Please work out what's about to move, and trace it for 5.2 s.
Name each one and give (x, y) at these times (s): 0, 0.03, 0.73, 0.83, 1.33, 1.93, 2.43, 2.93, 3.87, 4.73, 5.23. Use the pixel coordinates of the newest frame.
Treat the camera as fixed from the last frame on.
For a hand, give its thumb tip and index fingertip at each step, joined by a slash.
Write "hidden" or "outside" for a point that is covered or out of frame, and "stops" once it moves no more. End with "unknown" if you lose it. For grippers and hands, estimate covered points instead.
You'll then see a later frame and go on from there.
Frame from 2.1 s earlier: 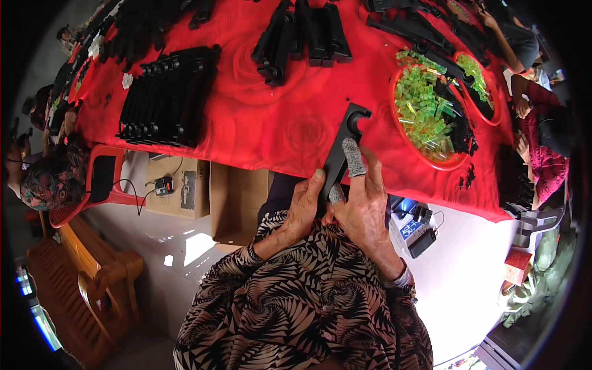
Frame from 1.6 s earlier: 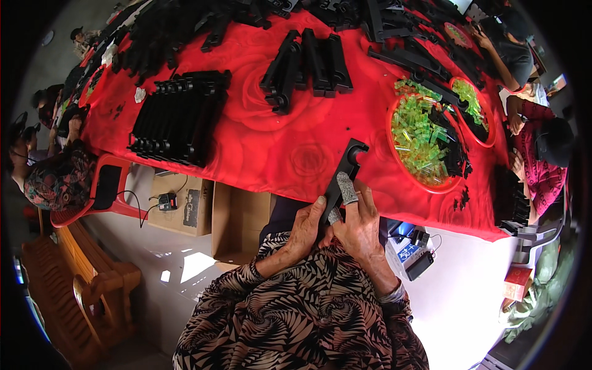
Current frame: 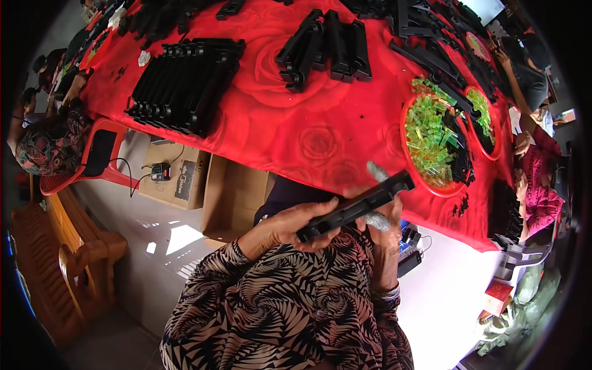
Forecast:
long black plastic bracket: (356, 207) (358, 209) (305, 133) (260, 103) (200, 78) stops
left hand: (328, 190)/(330, 231) (333, 195)/(331, 237) (291, 160)/(278, 140) (250, 131)/(235, 116) (193, 93)/(187, 90) (192, 94)/(186, 93) (190, 96)/(180, 94) (309, 166)/(312, 161) (374, 323)/(389, 313) (386, 323)/(396, 316) (385, 168)/(388, 154)
right hand: (392, 205)/(368, 169) (395, 206)/(367, 173) (376, 184)/(389, 171) (382, 183)/(392, 172) (383, 179)/(387, 172) (383, 179)/(385, 174) (383, 180)/(384, 175) (383, 180)/(384, 173) (376, 184)/(378, 176) stops

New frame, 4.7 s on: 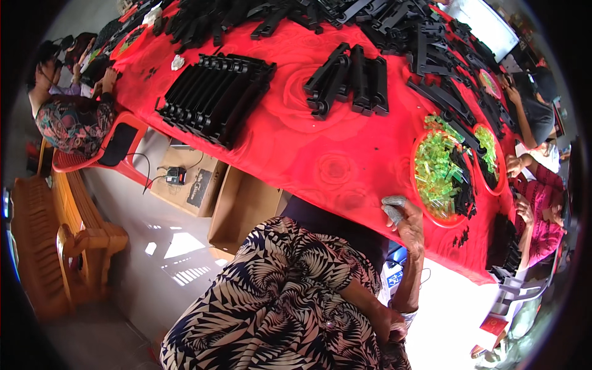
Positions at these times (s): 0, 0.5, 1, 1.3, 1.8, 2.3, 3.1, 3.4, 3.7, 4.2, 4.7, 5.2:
long black plastic bracket: (333, 82) (333, 82) (333, 82) (344, 74) (369, 158) (366, 174) (365, 217) (364, 211) (352, 210) stops
small green level vial: hidden hidden hidden hidden hidden hidden hidden hidden hidden hidden (427, 208) (357, 221)
left hand: (381, 345)/(391, 339) (395, 197)/(399, 184) (333, 101)/(325, 87) (333, 110)/(329, 102) (347, 181)/(341, 160) (361, 218)/(356, 169) (339, 212)/(353, 217) (343, 222)/(348, 215) (329, 209)/(341, 218) (330, 209)/(342, 216) stops
right hand: (386, 210)/(385, 202) (387, 213)/(387, 204) (384, 208)/(384, 200) (383, 208)/(383, 200) (391, 205)/(388, 192) (349, 208)/(376, 177) (355, 235)/(355, 220) (380, 223)/(388, 201) (428, 219)/(435, 211) (439, 208)/(440, 200) (430, 216)/(435, 202) (366, 221)/(372, 211)

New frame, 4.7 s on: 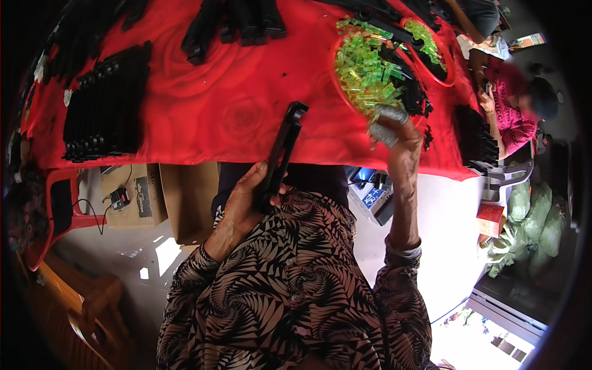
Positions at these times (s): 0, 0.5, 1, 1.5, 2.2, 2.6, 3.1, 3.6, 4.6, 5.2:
small green level vial: (372, 120) (293, 163) (285, 155) hidden hidden hidden hidden hidden hidden hidden
left hand: (261, 162)/(276, 163) (264, 163)/(280, 163) (264, 164)/(279, 166) (265, 164)/(278, 163) (265, 165)/(276, 162) (264, 165)/(276, 162) (266, 163)/(276, 164) (264, 165)/(276, 164) (264, 164)/(272, 168) (267, 165)/(277, 175)
right hand: (378, 128)/(379, 110) (302, 159)/(306, 146) (290, 163)/(293, 154) (298, 175)/(293, 155) (297, 179)/(293, 159) (297, 178)/(295, 159) (297, 176)/(295, 156) (300, 180)/(297, 163) (281, 197)/(289, 178) (327, 156)/(330, 142)

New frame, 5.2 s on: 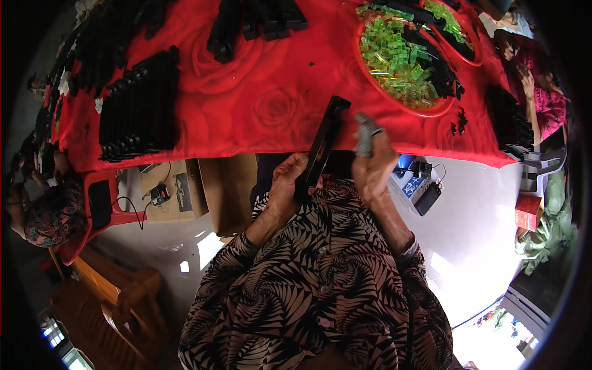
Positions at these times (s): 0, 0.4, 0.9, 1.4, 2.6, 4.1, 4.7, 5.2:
long black plastic bracket: (322, 144) (309, 136) (312, 103) (307, 105) (307, 105) (307, 105) (307, 105) (312, 137)
small green level vial: hidden hidden hidden hidden (309, 106) (309, 106) (309, 106) (312, 139)
left hand: (302, 154)/(313, 163) (313, 175)/(303, 157) (280, 122)/(277, 109) (332, 156)/(333, 145) (334, 167)/(332, 164) (348, 138)/(354, 142) (313, 148)/(290, 110) (290, 154)/(289, 133)
right hand: (361, 142)/(363, 127) (354, 137)/(344, 117) (403, 158)/(339, 120) (324, 181)/(324, 129) (326, 179)/(319, 137) (333, 173)/(340, 148) (366, 134)/(367, 112) (349, 135)/(347, 122)

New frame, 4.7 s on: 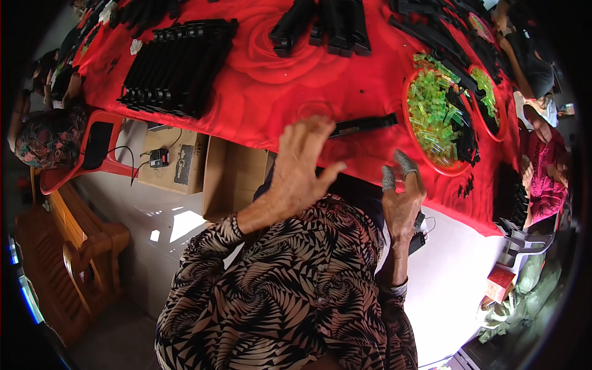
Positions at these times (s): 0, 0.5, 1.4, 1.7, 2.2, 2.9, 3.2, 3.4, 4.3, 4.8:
long black plastic bracket: (350, 127) (343, 159) (340, 170) (339, 170) (338, 172) (340, 172) (340, 170) (339, 169) (340, 156) (342, 155)
small green level vial: (351, 129) (342, 160) hidden hidden (337, 171) (338, 170) (338, 169) (338, 169) hidden hidden
left hand: (339, 168)/(334, 127) (313, 166)/(320, 146) (315, 191)/(318, 171) (315, 191)/(320, 169) (308, 188)/(320, 166) (304, 189)/(321, 166) (306, 186)/(321, 163) (304, 185)/(322, 161) (305, 166)/(333, 151) (306, 166)/(333, 150)
right hand: (387, 171)/(396, 152) (374, 168)/(378, 156) (356, 192)/(358, 192) (352, 189)/(353, 186) (365, 190)/(359, 177) (360, 197)/(354, 184) (354, 192)/(352, 184) (352, 187)/(353, 162) (364, 173)/(357, 153) (354, 166)/(353, 155)

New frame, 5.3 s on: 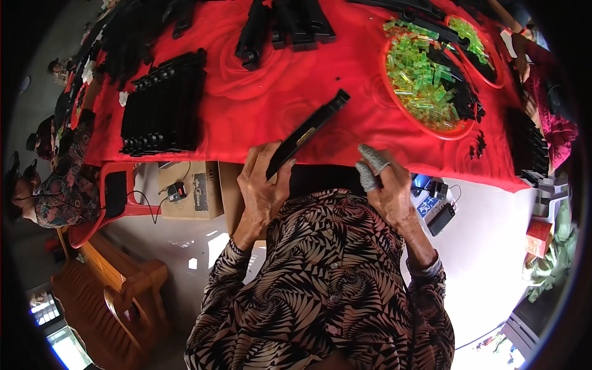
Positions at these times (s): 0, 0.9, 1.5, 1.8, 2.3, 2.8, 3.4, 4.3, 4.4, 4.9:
long black plastic bracket: (306, 135) (349, 132) (359, 143) (353, 135) (346, 131) (342, 130) (340, 128) (342, 119) stops
small green level vial: (306, 136) (345, 135) (341, 143) (338, 135) (335, 132) (335, 133) (336, 131) (337, 129) (337, 129) hidden
small black plastic clip: hidden hidden hidden hidden hidden hidden (457, 107) (439, 103) (420, 108) (352, 133)
left hand: (289, 160)/(281, 144) (326, 181)/(323, 158) (327, 179)/(334, 172) (318, 172)/(327, 169) (309, 169)/(320, 168) (310, 170)/(320, 169) (311, 170)/(322, 171) (305, 204)/(311, 204) (313, 200)/(320, 198) (330, 122)/(342, 131)
right hand: (360, 168)/(364, 150) (353, 172)/(348, 155) (403, 174)/(397, 164) (473, 141)/(474, 137) (471, 119)/(479, 112) (463, 116)/(472, 108) (454, 117)/(466, 110) (456, 112)/(451, 100) (438, 118)/(436, 100) (364, 139)/(369, 107)

